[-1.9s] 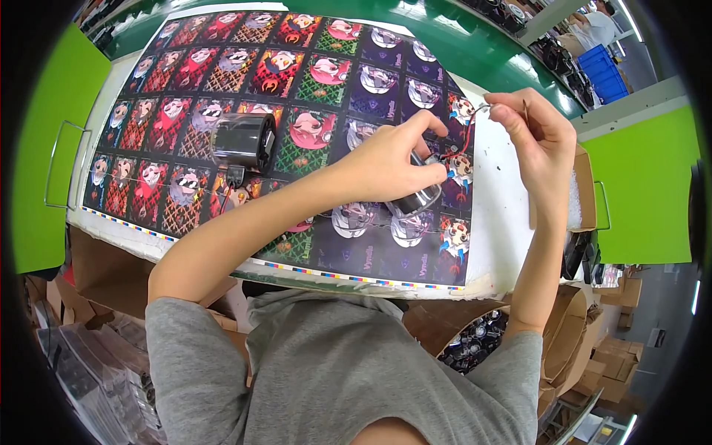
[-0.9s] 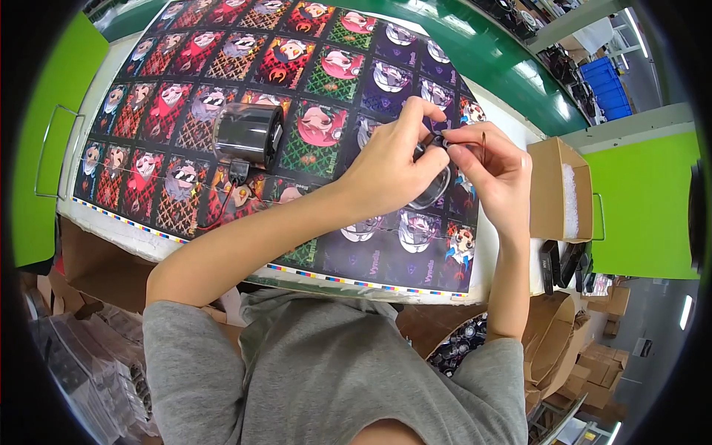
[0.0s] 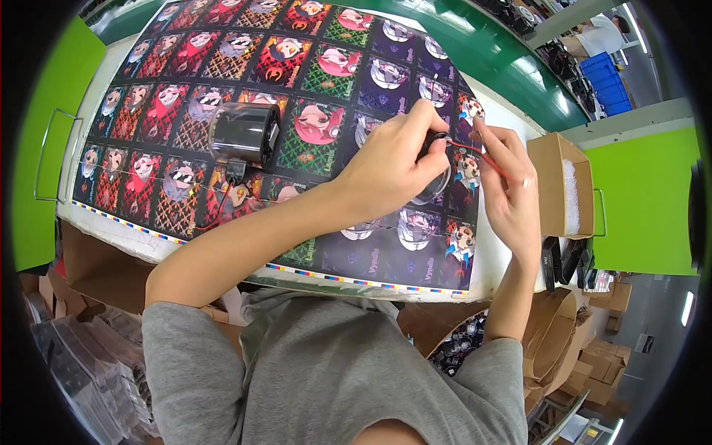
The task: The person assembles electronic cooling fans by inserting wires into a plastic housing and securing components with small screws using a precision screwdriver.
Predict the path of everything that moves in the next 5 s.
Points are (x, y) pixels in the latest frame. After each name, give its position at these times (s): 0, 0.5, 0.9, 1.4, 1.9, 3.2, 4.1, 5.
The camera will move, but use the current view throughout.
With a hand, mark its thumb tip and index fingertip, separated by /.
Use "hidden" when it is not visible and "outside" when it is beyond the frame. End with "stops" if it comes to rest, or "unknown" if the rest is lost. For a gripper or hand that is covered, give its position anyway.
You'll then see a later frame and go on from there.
black cylindrical housing with red wires: (432, 176) (443, 152) (441, 149) (426, 152) (428, 153) (428, 168) (436, 158) outside
thin screwdriver with blue end: (469, 155) (460, 163) (455, 158) (449, 153) (451, 153) hidden hidden hidden
left hand: (443, 148)/(436, 129) (443, 152)/(438, 135) (439, 154)/(438, 130) (437, 150)/(437, 126) (440, 150)/(437, 128) (437, 154)/(434, 138) (435, 146)/(431, 132) outside
right hand: (486, 163)/(477, 120) (468, 175)/(464, 144) (458, 175)/(459, 143) (452, 171)/(455, 141) (456, 173)/(458, 144) (454, 170)/(458, 141) (456, 160)/(455, 139) (465, 161)/(467, 151)

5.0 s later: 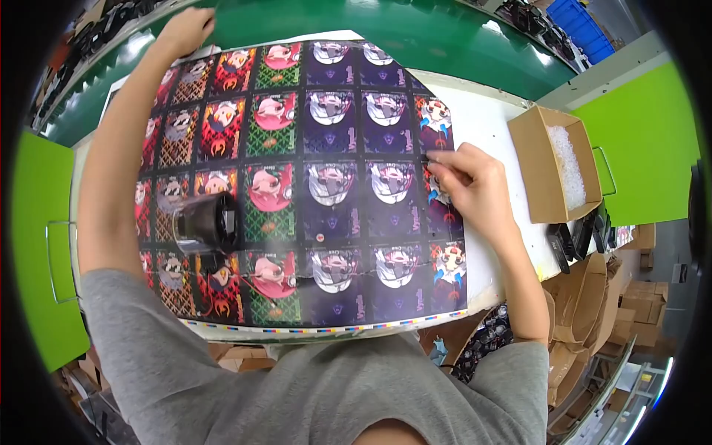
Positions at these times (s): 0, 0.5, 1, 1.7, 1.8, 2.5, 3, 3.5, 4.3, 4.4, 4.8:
black cylindrical housing with red wires: (188, 90) (155, 52) stops
black cylindrical housing with red wires: (205, 222) (205, 222) (204, 226) (330, 200) (338, 194) (338, 197) (338, 198) (342, 202) (376, 197) (380, 198) (387, 189)
thin screwdriver with blue end: hidden hidden (416, 136) (470, 124) (486, 115) (490, 130) (492, 127) (468, 130) (494, 113) (489, 115) (474, 123)
left hand: (214, 21)/(209, 18) (177, 183)/(152, 179) (210, 300)/(196, 292) (411, 139)/(416, 129) (418, 130)/(421, 121) (418, 112)/(413, 114) (419, 119)/(414, 119) (422, 126)/(417, 124) (378, 150)/(396, 146) (379, 147)/(396, 145) (392, 142)/(395, 135)
right hand: (438, 170)/(438, 158) (446, 165)/(444, 157) (404, 147)/(397, 138) (448, 132)/(448, 114) (460, 129)/(461, 109) (461, 129)/(472, 100) (463, 126)/(474, 99) (451, 131)/(453, 108) (463, 113)/(470, 100) (454, 122)/(470, 91) (465, 132)/(471, 85)

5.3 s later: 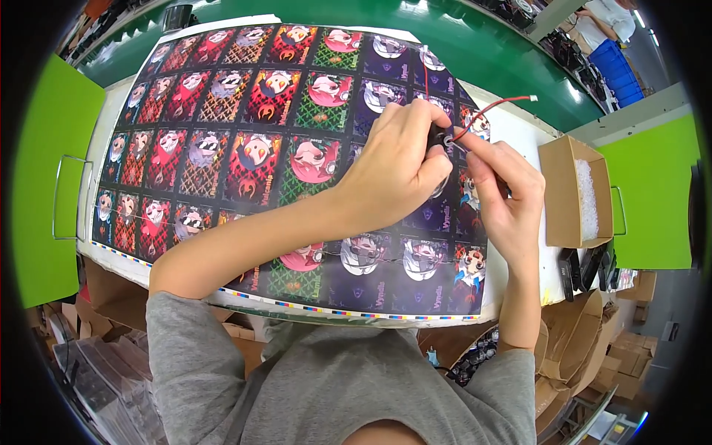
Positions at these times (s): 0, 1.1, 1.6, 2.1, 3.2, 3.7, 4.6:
black cylindrical housing with red wires: (436, 156) (433, 158) (433, 161) (433, 155) (411, 157) (400, 160) (402, 148)
thin screwdriver with blue end: (461, 149) hidden hidden hidden hidden (578, 224) hidden
left hand: (433, 147)/(439, 122) (438, 142)/(433, 119) (435, 139)/(426, 118) (430, 136)/(428, 120) (422, 100)/(423, 105) (434, 71)/(440, 79) (423, 51)/(439, 61)
right hand: (477, 161)/(466, 136) (456, 167)/(449, 135) (459, 160)/(455, 133) (455, 158)/(451, 131) (562, 135)/(552, 128) (571, 208)/(576, 206) (586, 193)/(589, 196)

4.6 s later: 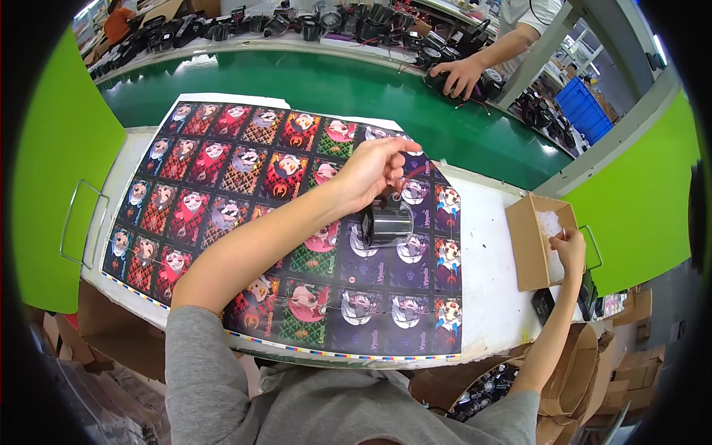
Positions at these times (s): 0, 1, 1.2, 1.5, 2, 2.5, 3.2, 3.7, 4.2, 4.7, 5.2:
black cylindrical housing with red wires: (387, 224) (387, 226) (387, 227) (387, 227) (387, 225) (388, 228) (406, 208) (414, 200) (408, 207) (409, 202) (410, 195)
thin screwdriver with blue end: hidden (458, 148) (456, 151) (456, 152) (455, 149) (455, 146) (477, 136) (476, 139) (475, 142) (474, 139) (443, 157)
left hand: (403, 142)/(416, 149) (415, 150)/(420, 157) (415, 149)/(420, 158) (416, 151)/(420, 160) (416, 150)/(420, 159) (420, 147)/(429, 160) (418, 185)/(427, 185) (426, 198)/(413, 182) (429, 202)/(421, 172) (420, 194)/(417, 172) (415, 178)/(410, 159)
right hand: (554, 238)/(557, 240) (435, 152)/(433, 127) (433, 157)/(433, 127) (433, 158)/(434, 125) (432, 154)/(431, 140) (433, 149)/(432, 146) (459, 136)/(457, 133) (459, 136)/(456, 138) (459, 135)/(454, 138) (458, 133)/(454, 130) (426, 167)/(421, 157)

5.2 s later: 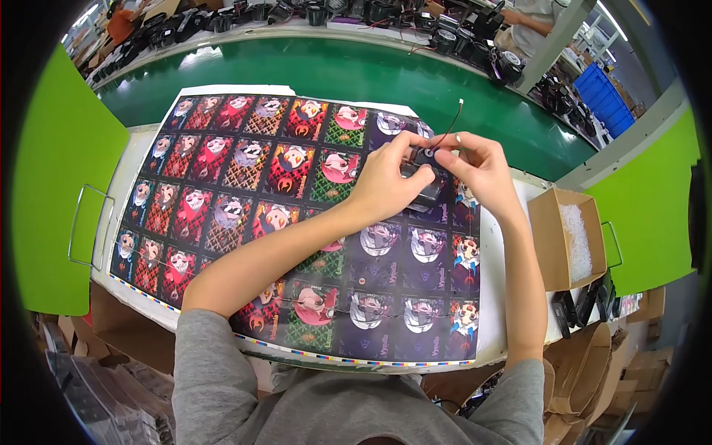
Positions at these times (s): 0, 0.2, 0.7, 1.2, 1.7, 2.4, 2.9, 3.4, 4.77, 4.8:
black cylindrical housing with red wires: (424, 187) (423, 186) (424, 190) (424, 190) (416, 175) (416, 171) (420, 174) (415, 169) (410, 180) (409, 180)
thin screwdriver with blue end: (459, 145) (457, 147) (452, 151) hidden hidden (432, 153) (433, 154) hidden (437, 150) (437, 150)
left hand: (430, 169)/(424, 147) (432, 170)/(426, 147) (427, 169)/(430, 148) (426, 161)/(430, 150) (413, 149)/(417, 136) (412, 149)/(413, 134) (413, 149)/(414, 136) (417, 154)/(412, 138) (415, 139)/(419, 149) (414, 139)/(418, 149)

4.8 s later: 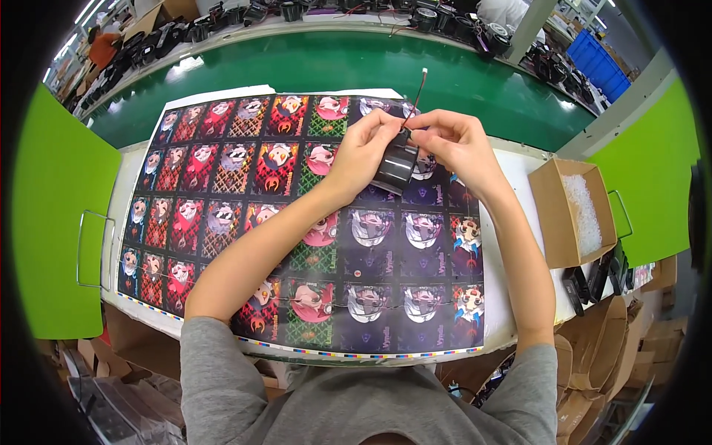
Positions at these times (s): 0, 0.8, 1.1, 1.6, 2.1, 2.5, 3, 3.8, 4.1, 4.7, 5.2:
black cylindrical housing with red wires: (396, 165) (401, 169) (399, 171) (397, 173) (392, 158) (334, 82) (273, 64) (273, 64) (273, 64) (273, 64) hidden
thin screwdriver with blue end: (425, 130) (427, 124) (425, 124) (423, 124) hidden hidden hidden hidden (512, 231) (523, 251) (523, 251)
left hand: (399, 121)/(406, 131) (399, 123)/(407, 132) (400, 124)/(410, 130) (401, 126)/(409, 133) (387, 111)/(397, 108) (347, 53)/(332, 42) (320, 71)/(311, 46) (427, 250)/(446, 231) (421, 246)/(443, 229) (412, 226)/(434, 215) (462, 353)/(498, 321)
right hand: (418, 135)/(409, 127) (411, 129)/(408, 128) (411, 131)/(407, 131) (415, 132)/(411, 135) (495, 79)/(475, 84) (588, 183)/(582, 187) (568, 224)/(575, 214) (544, 245)/(546, 225) (506, 261)/(518, 244) (462, 389)/(473, 392) (434, 383)/(448, 381)

